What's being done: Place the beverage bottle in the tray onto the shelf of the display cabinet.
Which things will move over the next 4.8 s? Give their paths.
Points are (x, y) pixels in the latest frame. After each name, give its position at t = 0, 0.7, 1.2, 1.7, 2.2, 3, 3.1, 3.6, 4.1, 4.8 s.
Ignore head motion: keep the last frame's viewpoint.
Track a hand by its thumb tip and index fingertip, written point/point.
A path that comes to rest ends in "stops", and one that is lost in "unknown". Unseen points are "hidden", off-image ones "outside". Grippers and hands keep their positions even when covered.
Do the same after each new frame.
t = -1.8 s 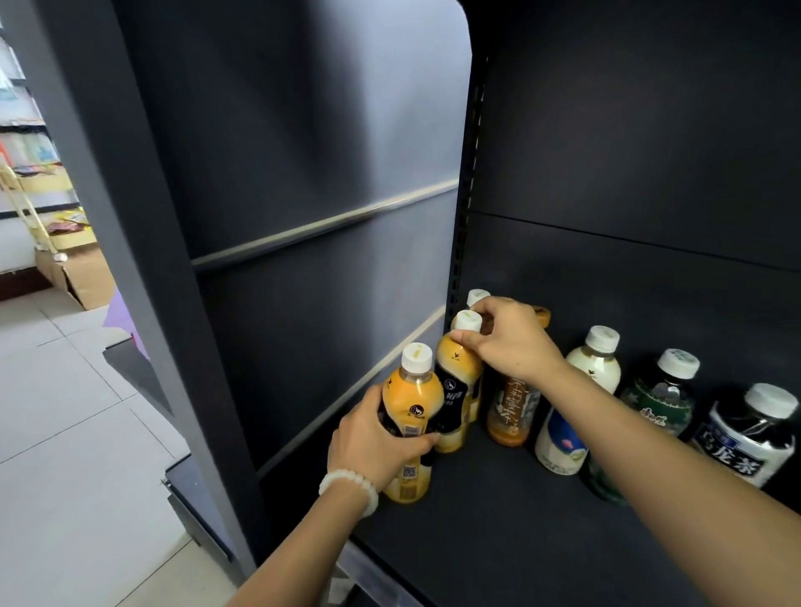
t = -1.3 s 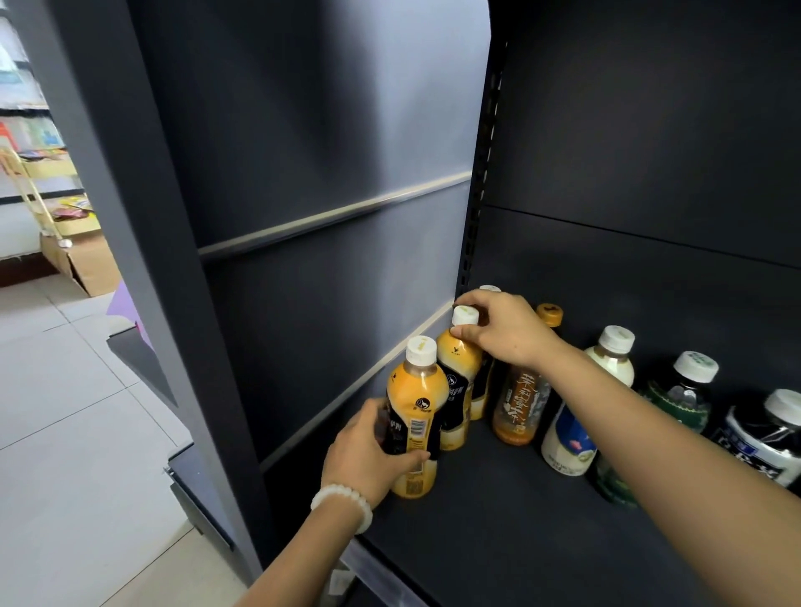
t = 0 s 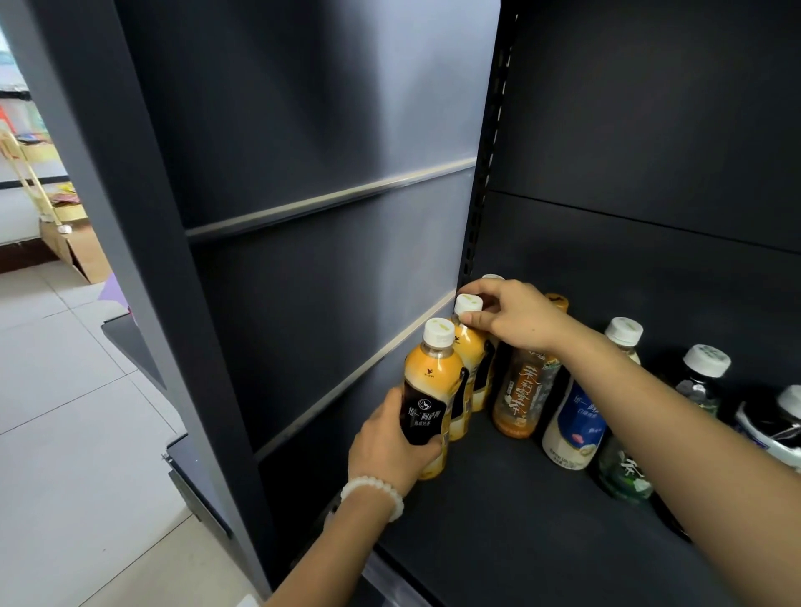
yellow milk tea bottle with black label: (429, 398) (431, 419) stops
yellow milk tea bottle with black label: hidden hidden outside outside outside outside outside outside outside (404, 441)
orange-capped tea bottle: hidden hidden outside outside outside outside outside outside outside (532, 435)
left hand: (442, 436)/(418, 395) (362, 592)/(354, 490) outside outside outside outside outside outside outside (427, 467)/(404, 414)
right hand: (459, 312)/(452, 286) (454, 456)/(454, 421) outside outside outside outside outside outside (322, 539)/(336, 492) (524, 355)/(530, 338)

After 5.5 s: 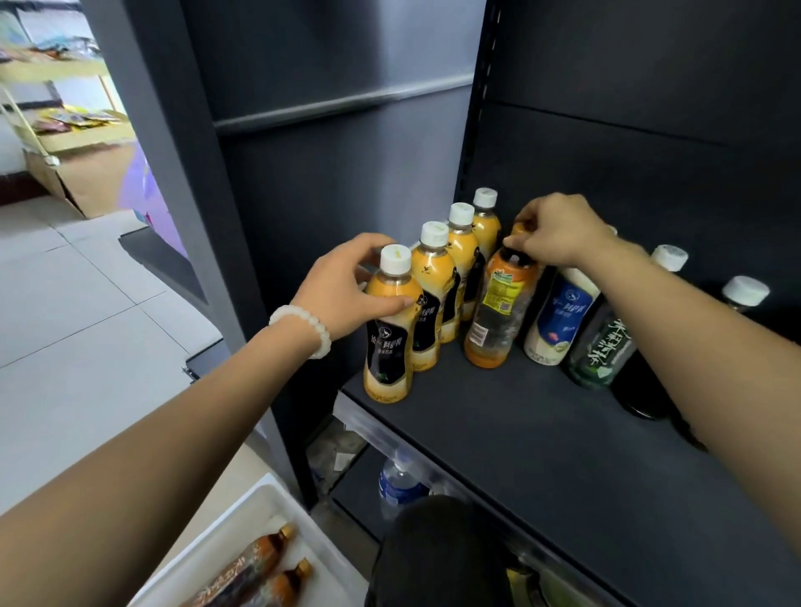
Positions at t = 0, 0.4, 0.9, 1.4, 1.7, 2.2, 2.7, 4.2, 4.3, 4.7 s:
yellow milk tea bottle with black label: (390, 328) (390, 330) (389, 332) (386, 345) stops
orange-capped tea bottle: (278, 592) (278, 592) (278, 592) (278, 592) (278, 592) (278, 592) outside outside outside (466, 422)
orange-capped tea bottle: (244, 571) (244, 571) (244, 571) (244, 571) (244, 571) (244, 571) (240, 584) (192, 585) (201, 562) (340, 433)
left hand: (411, 303)/(401, 250) (410, 303)/(397, 254) (410, 303)/(397, 238) (306, 436)/(299, 382) (192, 578)/(185, 518) outside/(196, 597) (250, 587)/(238, 548) outside/(188, 534) (234, 606)/(197, 512) (375, 480)/(338, 393)
right hand: (502, 237)/(515, 223) (498, 236)/(507, 216) (496, 231)/(523, 203) (393, 387)/(407, 343) (273, 543)/(285, 505) (280, 577)/(295, 564) (288, 568)/(303, 554) (317, 575)/(357, 549) (330, 557)/(370, 536) (478, 308)/(493, 282)

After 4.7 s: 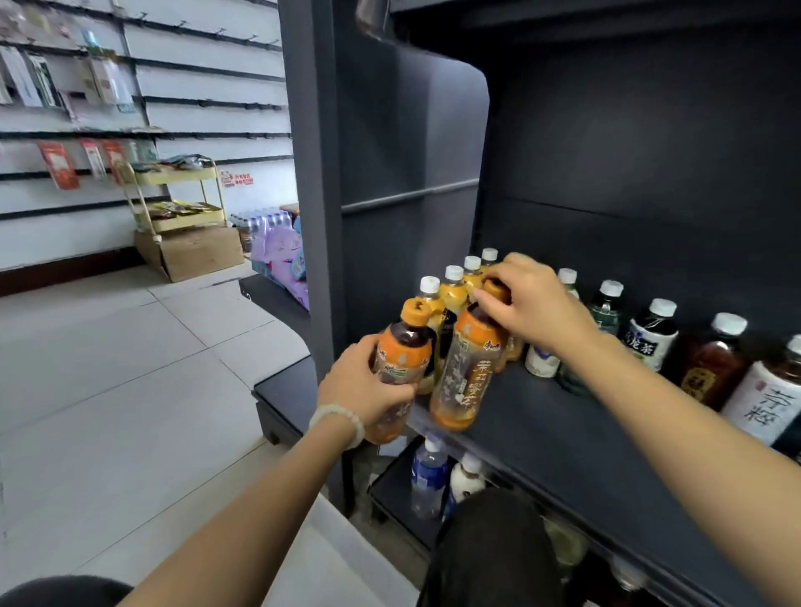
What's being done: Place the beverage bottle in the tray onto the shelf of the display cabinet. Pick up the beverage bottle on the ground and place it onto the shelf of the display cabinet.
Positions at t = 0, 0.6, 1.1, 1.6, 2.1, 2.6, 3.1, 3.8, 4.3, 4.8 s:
orange-capped tea bottle: (471, 359) (498, 327) (488, 336) (488, 337) stops
orange-capped tea bottle: (398, 372) (456, 362) (456, 359) (456, 360) stops
left hand: (420, 386)/(399, 345) (473, 366)/(456, 334) (476, 352)/(444, 315) (476, 309)/(458, 291) (467, 308)/(465, 285) (490, 303)/(489, 281) (703, 512)/(677, 468) outside outside outside
right hand: (473, 288)/(483, 281) (491, 276)/(502, 270) (479, 288)/(483, 282) (481, 283)/(485, 274) (484, 280)/(486, 270) (525, 318)/(528, 304) outside outside outside outside

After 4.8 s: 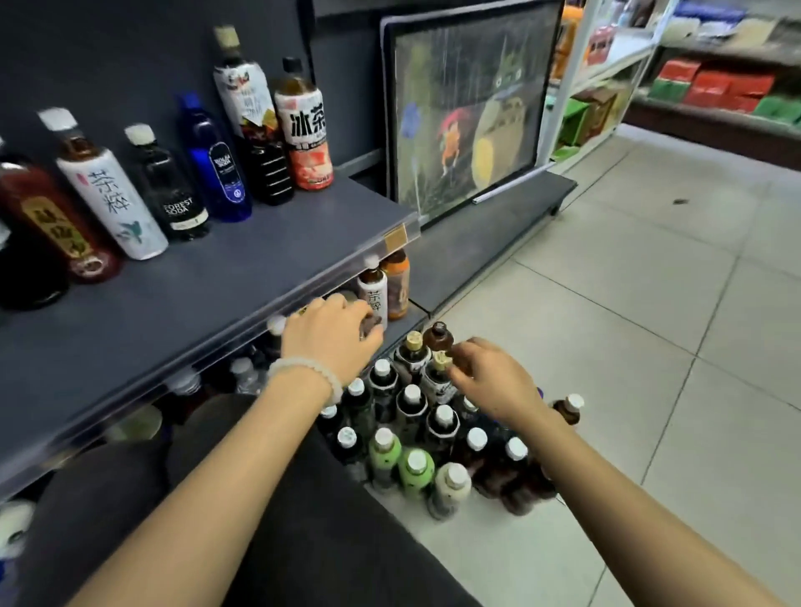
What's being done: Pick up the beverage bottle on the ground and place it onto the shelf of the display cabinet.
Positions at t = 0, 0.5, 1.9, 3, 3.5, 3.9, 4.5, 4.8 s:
light green milk tea bottle: (416, 474) (416, 474) (309, 392) outside outside outside outside outside
white milk tea bottle with blue label: (449, 491) (449, 491) (405, 397) outside outside outside outside outside
left hand: (381, 317)/(369, 308) (432, 436)/(416, 416) (315, 323)/(293, 306) outside outside outside outside outside
right hand: (445, 358)/(445, 347) (464, 457)/(470, 446) (364, 329)/(382, 321) outside outside outside outside outside

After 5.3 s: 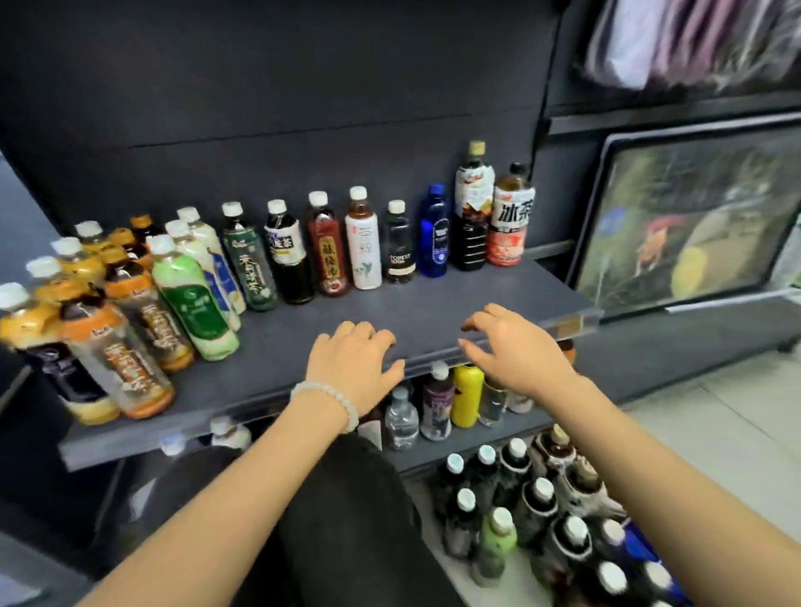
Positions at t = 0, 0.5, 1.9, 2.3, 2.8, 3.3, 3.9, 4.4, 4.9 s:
light green milk tea bottle: (493, 546) (493, 546) (473, 521) (357, 410) (173, 329) (168, 319) stops
dark green jasmine tea bottle: (483, 477) (483, 477) (495, 439) (446, 394) (307, 288) (248, 269) (241, 275) (248, 280) (248, 280)
left hand: (405, 352)/(394, 331) (498, 476)/(479, 462) (484, 478)/(471, 470) (362, 345)/(353, 352) (167, 236)/(161, 252) (162, 254)/(141, 265) (154, 255)/(139, 263) (166, 250)/(154, 251) (379, 325)/(369, 308)
right hand: (458, 335)/(460, 319) (539, 446)/(543, 435) (484, 404)/(496, 402) (428, 312)/(442, 313) (282, 220)/(299, 221) (222, 217)/(239, 220) (203, 217)/(226, 222) (252, 253)/(262, 240) (435, 335)/(445, 314)

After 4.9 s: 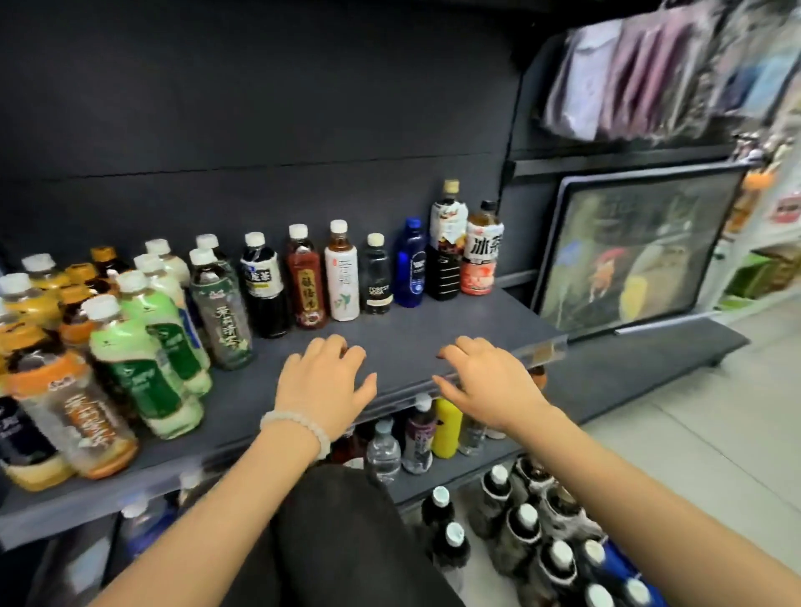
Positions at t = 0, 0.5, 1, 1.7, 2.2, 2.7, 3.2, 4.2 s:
dark green jasmine tea bottle: (436, 513) (436, 513) (441, 506) (435, 505) (413, 468) (277, 346) (203, 311) (192, 309)
dark green jasmine tea bottle: (451, 556) (451, 556) (448, 548) (466, 557) (475, 496) (378, 353) (268, 326) (208, 354)
left hand: (377, 365)/(364, 347) (484, 441)/(470, 427) (445, 498)/(439, 481) (444, 489)/(439, 478) (418, 420)/(411, 416) (285, 275)/(273, 278) (207, 259)/(201, 256) (200, 279)/(203, 273)
right hand: (433, 373)/(439, 351) (543, 475)/(554, 467) (455, 537)/(460, 520) (460, 539)/(466, 527) (459, 459)/(476, 448) (361, 294)/(373, 293) (247, 277)/(265, 280) (174, 306)/(190, 305)

